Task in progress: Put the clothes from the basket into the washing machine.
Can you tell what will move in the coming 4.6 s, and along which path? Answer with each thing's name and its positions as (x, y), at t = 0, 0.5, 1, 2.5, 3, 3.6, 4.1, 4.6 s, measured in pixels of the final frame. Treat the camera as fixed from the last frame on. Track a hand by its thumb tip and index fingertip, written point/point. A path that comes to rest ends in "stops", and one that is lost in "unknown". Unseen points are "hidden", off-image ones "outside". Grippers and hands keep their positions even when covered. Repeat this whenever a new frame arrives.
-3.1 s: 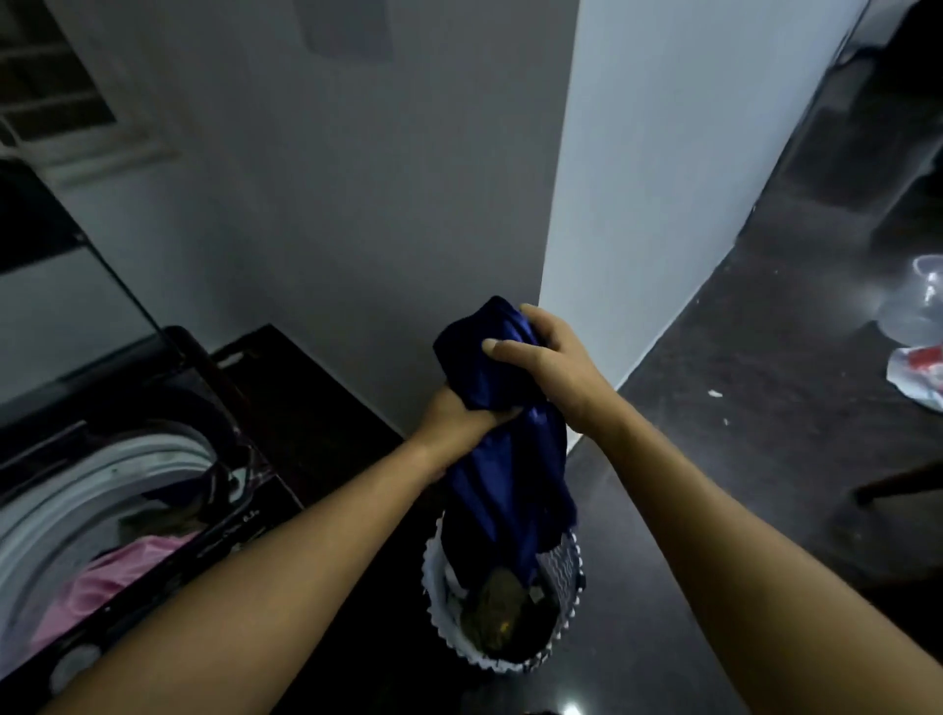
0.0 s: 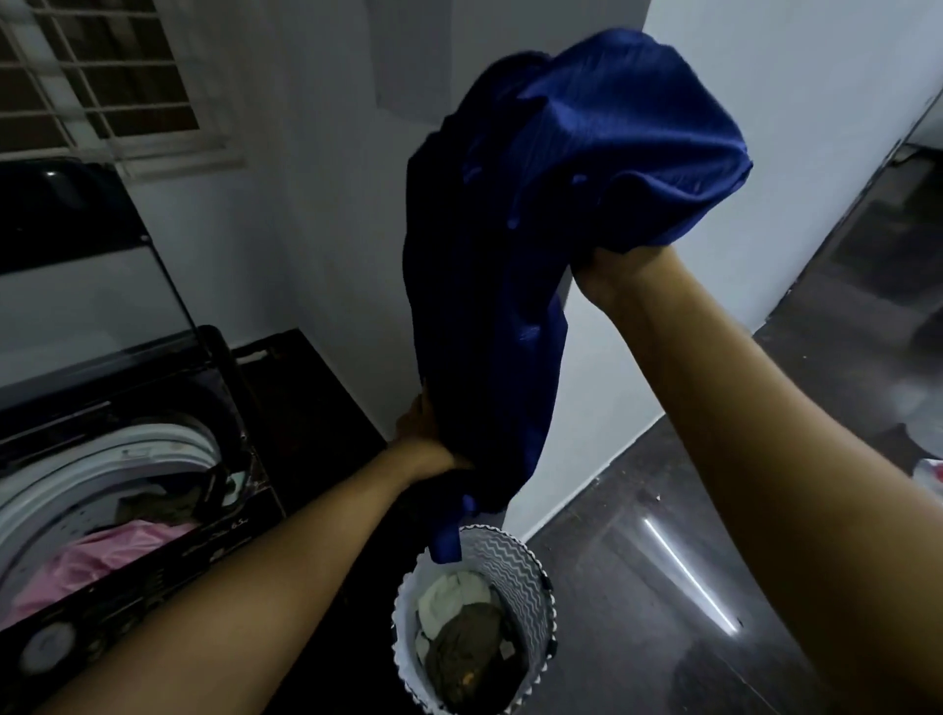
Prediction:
navy blue satin garment: (516, 236) (433, 231) (308, 224) (47, 538) (47, 548) (48, 561) stops

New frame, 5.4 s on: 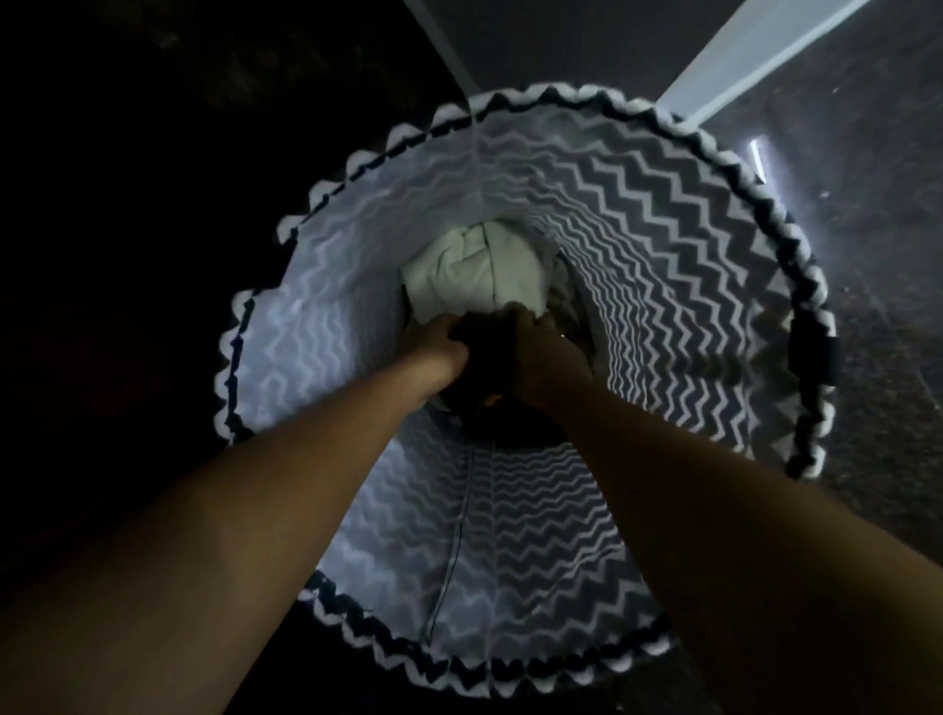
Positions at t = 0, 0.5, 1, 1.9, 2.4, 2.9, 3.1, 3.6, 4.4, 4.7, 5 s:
brown T-shirt with orange print: (489, 376) (515, 387) hidden hidden hidden hidden hidden hidden outside outside outside
left hand: (463, 350)/(465, 326) (454, 422)/(468, 313) unknown
right hand: (494, 366)/(517, 311) (525, 352)/(531, 343) unknown

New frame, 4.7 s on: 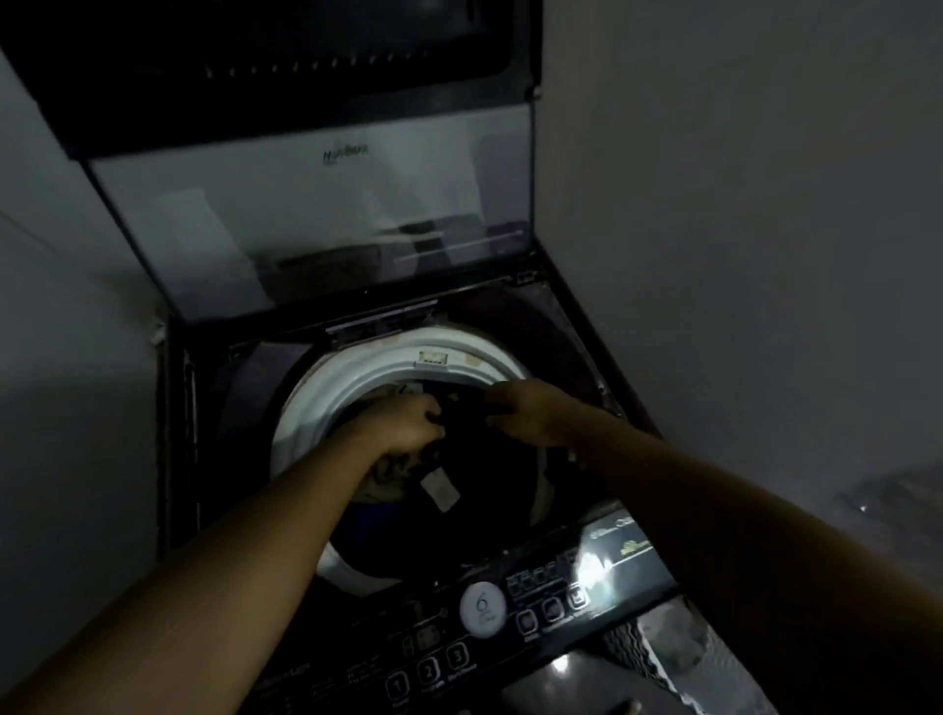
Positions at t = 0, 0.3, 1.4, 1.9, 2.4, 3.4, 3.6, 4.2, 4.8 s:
off-white garment: (678, 637) (678, 637) (678, 637) (646, 587) (657, 583) outside outside outside hidden
left hand: (443, 430)/(441, 423) (597, 376)/(606, 351) (694, 584)/(679, 558) (641, 571)/(624, 561) (640, 566)/(625, 567) (941, 593)/outside outside outside outside
right hand: (490, 423)/(488, 406) (639, 383)/(636, 375) (725, 607)/(720, 582) (642, 580)/(651, 540) (671, 586)/(665, 589) outside outside outside unknown

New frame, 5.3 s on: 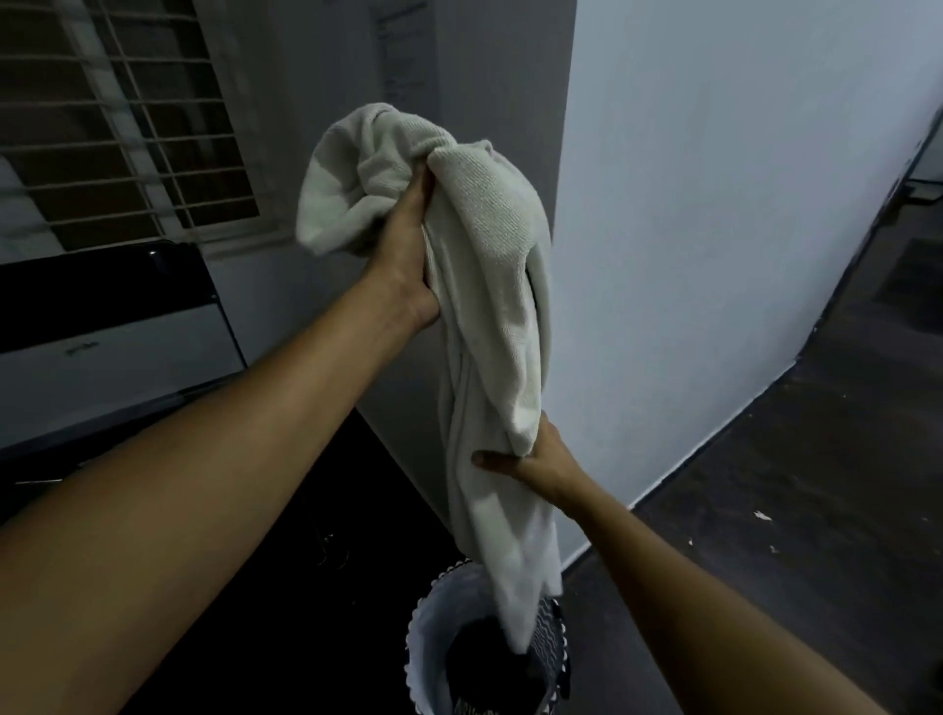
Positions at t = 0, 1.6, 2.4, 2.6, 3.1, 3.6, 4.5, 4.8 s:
off-white garment: (479, 310) (164, 474) (192, 539) (196, 550) (200, 552) (203, 553) (158, 549) (158, 549)
left hand: (436, 159)/(481, 179) (65, 469)/(103, 491) (150, 560)/(148, 515) (161, 559)/(155, 520) unknown
right hand: (476, 456)/(512, 404) (123, 472)/(163, 469) (166, 555)/(170, 506) (164, 574)/(190, 515) unknown

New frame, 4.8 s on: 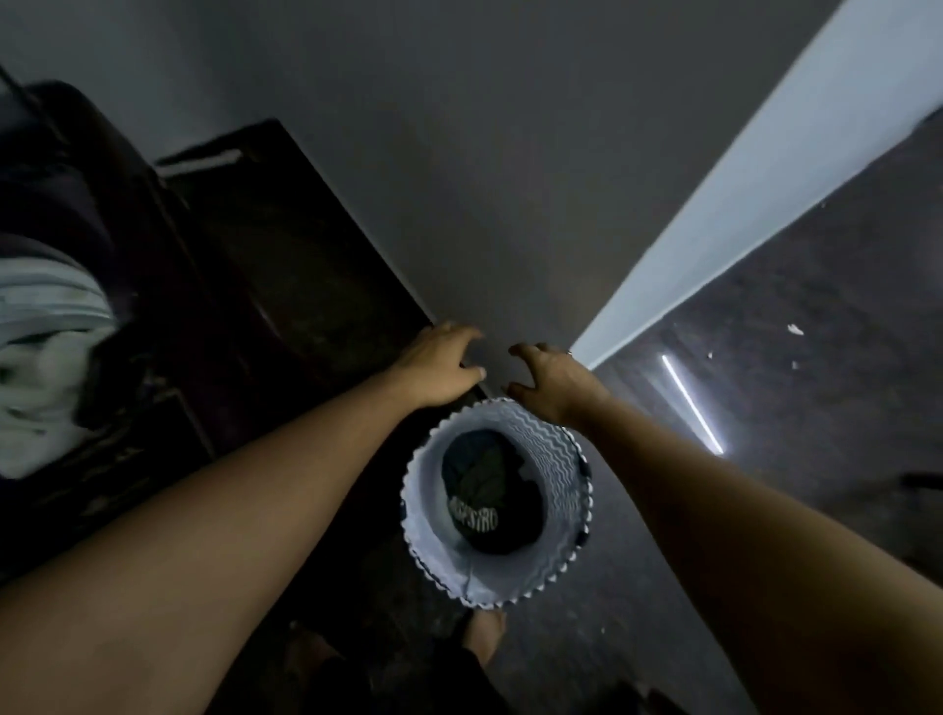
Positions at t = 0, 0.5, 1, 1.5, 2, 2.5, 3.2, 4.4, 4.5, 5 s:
dark green T-shirt with white lettering: (486, 498) (486, 498) (486, 498) (487, 500) (486, 494) (538, 445) (606, 338) outside outside outside
left hand: (483, 370)/(477, 332) (493, 471)/(488, 449) (472, 489)/(465, 481) (474, 500)/(480, 494) (466, 488)/(470, 477) (530, 475)/(529, 435) (466, 236)/(501, 127) outside outside outside
right hand: (504, 385)/(514, 348) (512, 475)/(516, 452) (491, 493)/(502, 479) (508, 480)/(510, 478) (485, 467)/(492, 472) (558, 382)/(542, 422) (556, 379)/(546, 356) unknown

